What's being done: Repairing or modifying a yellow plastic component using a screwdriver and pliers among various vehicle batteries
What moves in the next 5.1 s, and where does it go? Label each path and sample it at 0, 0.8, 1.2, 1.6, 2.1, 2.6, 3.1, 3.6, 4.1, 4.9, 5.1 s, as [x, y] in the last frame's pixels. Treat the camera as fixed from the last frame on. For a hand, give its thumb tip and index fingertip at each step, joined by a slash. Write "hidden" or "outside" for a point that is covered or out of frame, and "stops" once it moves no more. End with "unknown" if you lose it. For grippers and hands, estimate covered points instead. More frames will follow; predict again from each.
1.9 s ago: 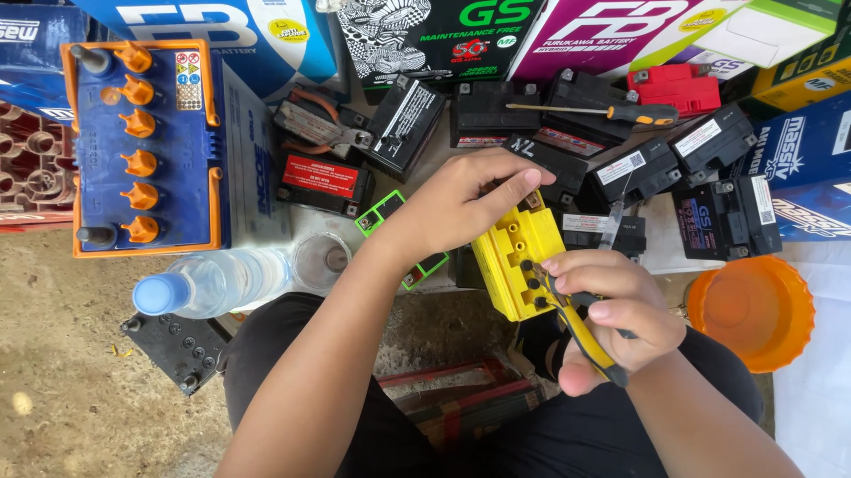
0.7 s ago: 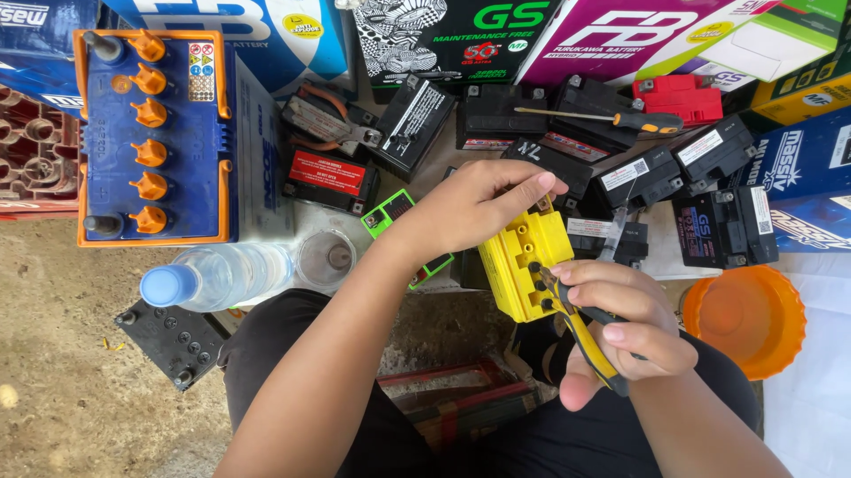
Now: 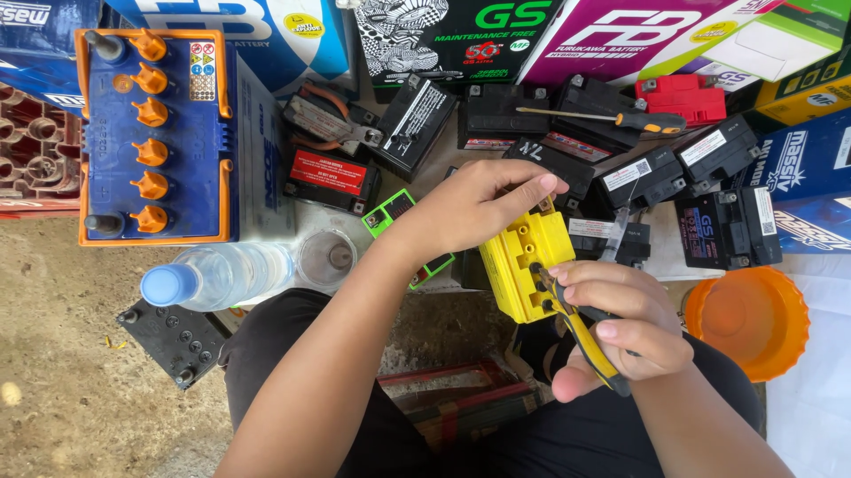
yellow and black cutting pliers: [586, 331] [591, 319] [581, 326] [598, 308] [614, 274] [614, 274] [641, 269] [640, 271] [643, 270] [636, 265] [633, 265]
small black rubber cap: [536, 268] [536, 268] [535, 267] [535, 266] [538, 248] [538, 249] [566, 239] [563, 234] [557, 225] hidden hidden
left hand: [551, 183]/[566, 193] [550, 185]/[565, 196] [548, 174]/[568, 195] [548, 181]/[566, 205] [548, 184]/[567, 203] [549, 183]/[566, 202] [558, 237]/[568, 216] [553, 241]/[558, 239] [545, 231]/[551, 231] [396, 121]/[397, 111] [395, 124]/[396, 113]
right hand: [561, 400]/[616, 330] [559, 373]/[622, 312] [522, 357]/[605, 329] [560, 335]/[642, 300] [608, 280]/[674, 250] [615, 290]/[669, 251] [652, 287]/[706, 250] [641, 289]/[705, 253] [640, 285]/[707, 251] [633, 271]/[697, 244] [631, 271]/[693, 243]

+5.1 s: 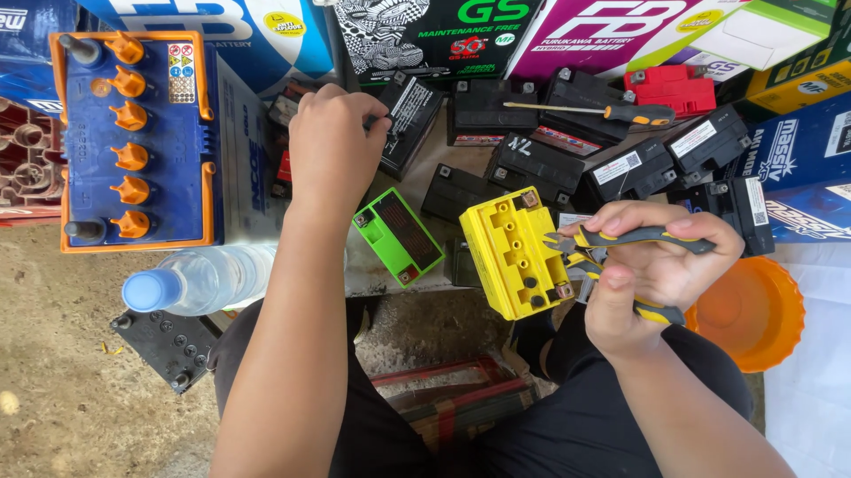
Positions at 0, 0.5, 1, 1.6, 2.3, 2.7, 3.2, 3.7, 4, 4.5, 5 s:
yellow and black cutting pliers: [618, 260] [614, 263] [611, 263] [609, 263] [606, 263] [610, 267] [607, 287] [591, 333] [591, 334] [589, 332] [603, 302]
left hand: [382, 122]/[382, 112] [382, 126]/[387, 113] [383, 125]/[389, 116] [413, 115]/[418, 101] [532, 190]/[533, 198] [533, 193]/[533, 196] [533, 190]/[532, 195] stops
right hand: [616, 266]/[678, 236] [611, 267]/[670, 236] [609, 264]/[663, 235] [609, 261]/[659, 234] [611, 265]/[650, 231] [635, 280]/[651, 231] [647, 320]/[644, 250] [588, 395]/[615, 313] [590, 396]/[612, 311] [579, 380]/[607, 304] [598, 337]/[644, 271]

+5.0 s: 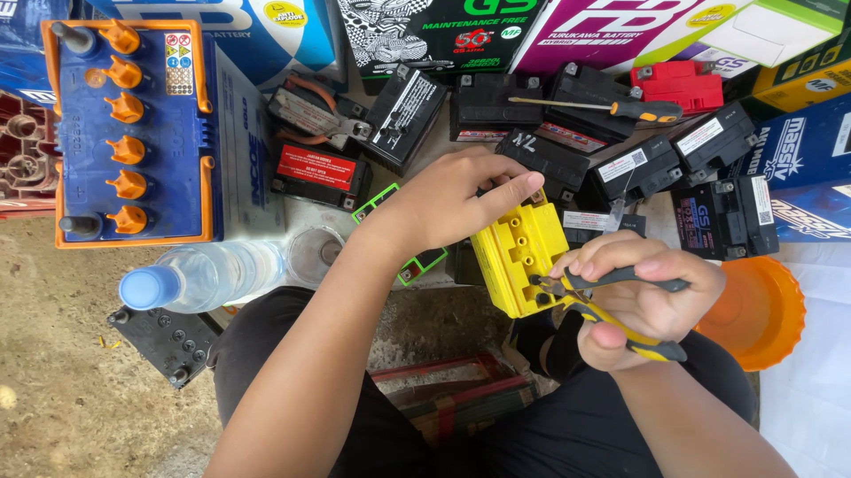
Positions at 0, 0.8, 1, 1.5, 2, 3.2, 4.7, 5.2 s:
yellow and black cutting pliers: [609, 301] [588, 336] [576, 347] [610, 293] [612, 309] [612, 290] [571, 351] [563, 355]
left hand: [537, 182]/[536, 195] [538, 184]/[535, 197] [536, 183]/[536, 196] [535, 182]/[537, 197] [537, 185]/[534, 195] [539, 185]/[539, 197] [535, 184]/[539, 202] [536, 184]/[572, 167]
right hand: [604, 337]/[652, 271] [553, 407]/[619, 326] [527, 417]/[594, 353] [606, 328]/[653, 264] [615, 350]/[657, 285] [600, 298]/[638, 253] [518, 393]/[595, 349] [507, 389]/[589, 357]

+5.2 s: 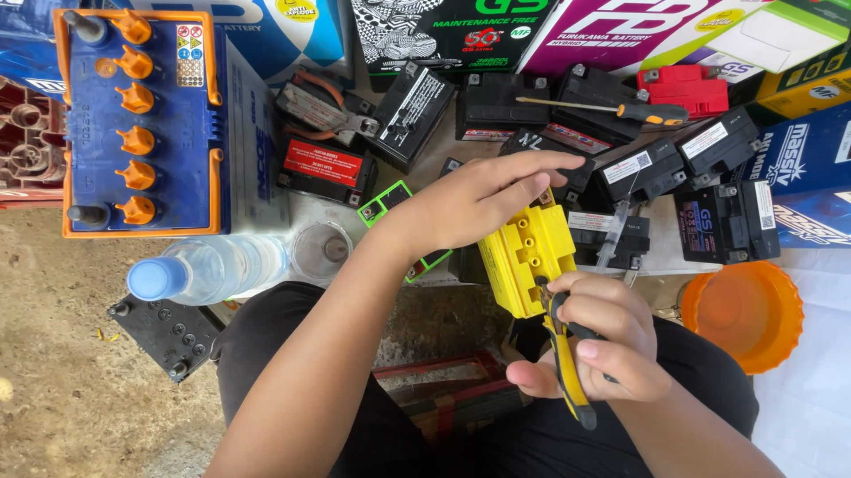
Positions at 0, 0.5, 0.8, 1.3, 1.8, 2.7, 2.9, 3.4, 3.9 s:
yellow battery: [528, 256] [525, 257] [525, 258] [525, 258] [527, 260] [536, 257] [544, 253] [545, 252] [539, 266]
yellow and black cutting pliers: [570, 351] [565, 349] [554, 348] [556, 351] [592, 334] [726, 251] [748, 226] [757, 188] [666, 164]
left hand: [545, 181]/[581, 166] [542, 174]/[571, 183] [538, 179]/[569, 188] [536, 182]/[565, 190] [537, 184]/[564, 192] [562, 202]/[560, 208] [569, 198]/[557, 209] [557, 240]/[556, 214] [551, 245]/[555, 228]
right hand: [513, 383]/[596, 352] [505, 386]/[592, 349] [485, 366]/[580, 356] [489, 357]/[590, 351] [527, 353]/[638, 344] [733, 238]/[779, 210] [752, 178]/[798, 177] [712, 153]/[789, 109] [622, 187]/[662, 125]

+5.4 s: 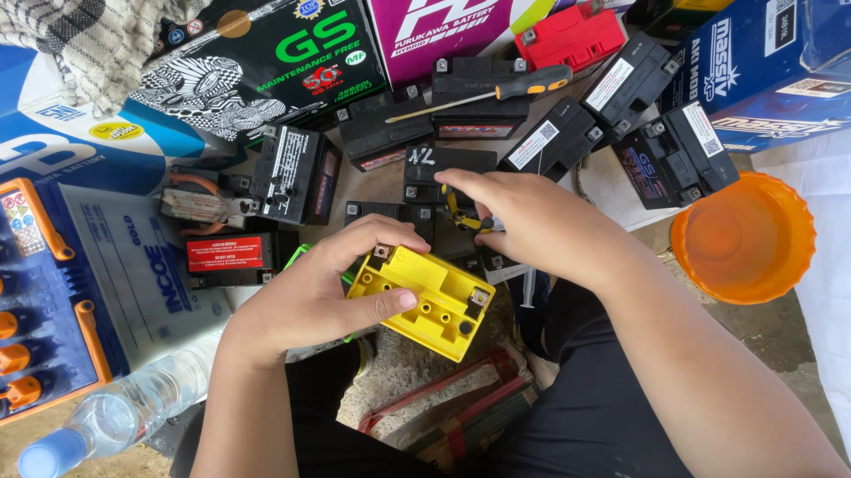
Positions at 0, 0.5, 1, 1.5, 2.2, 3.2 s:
yellow and black cutting pliers: [464, 211] hidden hidden hidden hidden [445, 208]
right hand: [484, 245]/[438, 178] [477, 225]/[418, 199] [476, 230]/[425, 192] [470, 235]/[424, 199] [495, 240]/[428, 201] [502, 220]/[423, 187]

